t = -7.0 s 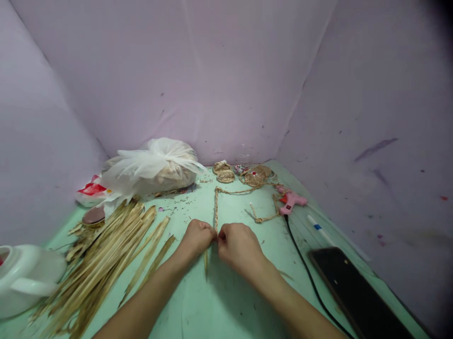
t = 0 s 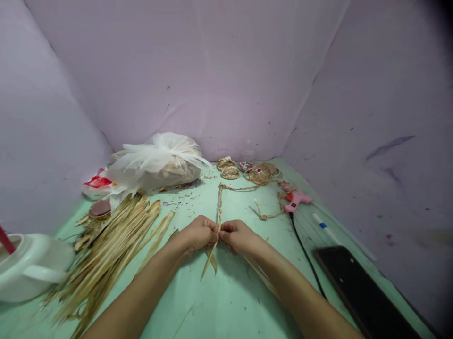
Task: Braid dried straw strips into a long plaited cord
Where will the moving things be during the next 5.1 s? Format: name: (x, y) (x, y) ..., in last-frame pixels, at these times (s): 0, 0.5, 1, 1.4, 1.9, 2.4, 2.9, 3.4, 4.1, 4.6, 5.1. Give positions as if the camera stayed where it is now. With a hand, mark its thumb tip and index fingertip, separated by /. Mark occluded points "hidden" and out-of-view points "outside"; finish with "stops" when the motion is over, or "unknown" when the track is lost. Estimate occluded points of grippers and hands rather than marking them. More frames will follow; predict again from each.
dried straw strip: hidden hidden hidden hidden hidden hidden (135, 245) (188, 269) (189, 278) (192, 271) (202, 289)
left hand: (217, 242)/(216, 242) (217, 243)/(216, 245) (225, 252)/(225, 259) (222, 236)/(222, 240) (199, 224)/(199, 225) (131, 229)/(136, 228) (153, 221)/(156, 220) (208, 245)/(211, 247) (213, 243)/(210, 246) (218, 241)/(221, 244) (217, 240)/(213, 240)

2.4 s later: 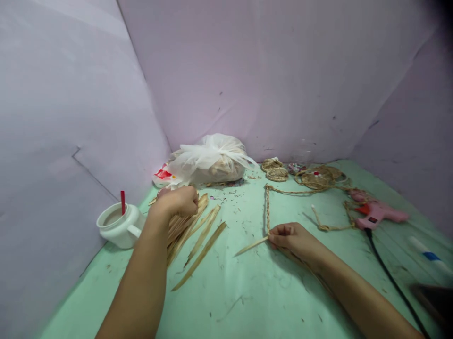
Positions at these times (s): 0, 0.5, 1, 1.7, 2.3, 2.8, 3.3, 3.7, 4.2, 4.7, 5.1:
dried straw strip: hidden (192, 226) (238, 258) (239, 266) (242, 260) (253, 281) (256, 292) (259, 283) (248, 285) (246, 293) (239, 266)
left hand: (191, 212)/(194, 211) (206, 208)/(207, 209) (258, 241)/(260, 243) (263, 240)/(260, 242) (269, 238)/(272, 243) (268, 238)/(265, 236) (268, 238)/(268, 237) (270, 237)/(267, 237) (265, 239)/(263, 246) (254, 258)/(252, 258) (260, 238)/(261, 243)
right hand: (267, 238)/(274, 245) (267, 238)/(274, 246) (271, 238)/(274, 243) (269, 237)/(272, 241) (270, 239)/(272, 243) (278, 242)/(275, 246) unknown

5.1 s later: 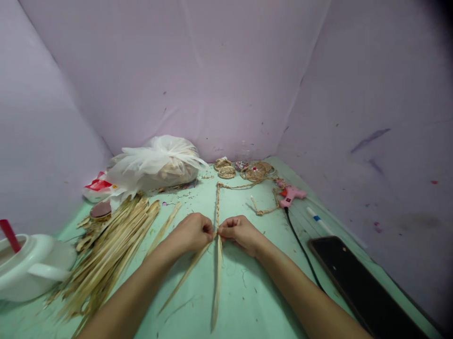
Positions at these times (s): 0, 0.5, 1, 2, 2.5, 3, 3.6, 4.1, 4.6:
dried straw strip: (188, 272) (182, 264) (198, 269) (246, 270) (246, 274) (245, 278) hidden hidden hidden
left hand: (207, 237)/(209, 241) (209, 237)/(210, 238) (216, 235)/(211, 236) (217, 238)/(213, 239) (215, 239)/(214, 240) (218, 237)/(217, 238) (212, 240)/(214, 241) (210, 238)/(211, 245) unknown
right hand: (218, 232)/(219, 235) (217, 234)/(219, 238) (220, 235)/(221, 234) (221, 233)/(222, 237) (218, 251)/(214, 250) (226, 223)/(225, 224) (219, 235)/(221, 241) (217, 233)/(218, 238) (218, 232)/(222, 234)

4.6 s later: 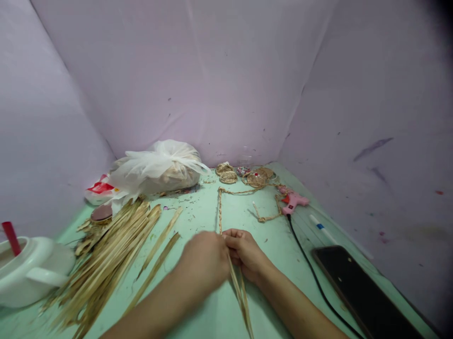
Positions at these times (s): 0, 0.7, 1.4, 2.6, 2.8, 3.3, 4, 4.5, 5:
dried straw strip: (161, 238) (161, 238) (161, 238) (161, 238) (161, 238) (161, 238) (167, 263) (188, 276) (224, 291)
right hand: (220, 238)/(224, 241) (225, 243)/(222, 245) (219, 263)/(212, 263) (222, 246)/(222, 249) (221, 245)/(223, 251) (218, 247)/(222, 253) (219, 244)/(222, 250) (220, 243)/(221, 249) (221, 245)/(223, 247)

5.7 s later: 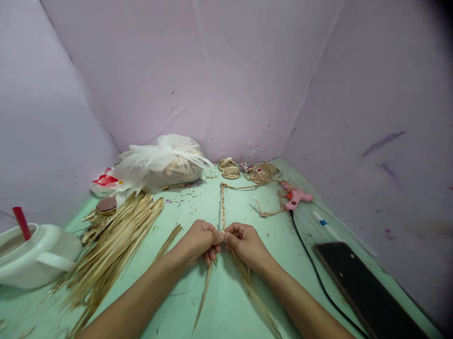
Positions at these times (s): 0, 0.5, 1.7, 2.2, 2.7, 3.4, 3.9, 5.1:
left hand: (227, 238)/(220, 245) (225, 243)/(224, 248) (223, 245)/(220, 246) (224, 245)/(218, 247) (218, 242)/(220, 243) (214, 246)/(210, 253) (225, 256)/(229, 259) (221, 252)/(217, 254)
right hand: (223, 235)/(225, 240) (228, 239)/(227, 241) (222, 257)/(219, 257) (222, 238)/(221, 241) (226, 240)/(223, 245) (223, 242)/(224, 245) (221, 241)/(225, 245) (228, 261)/(223, 265)

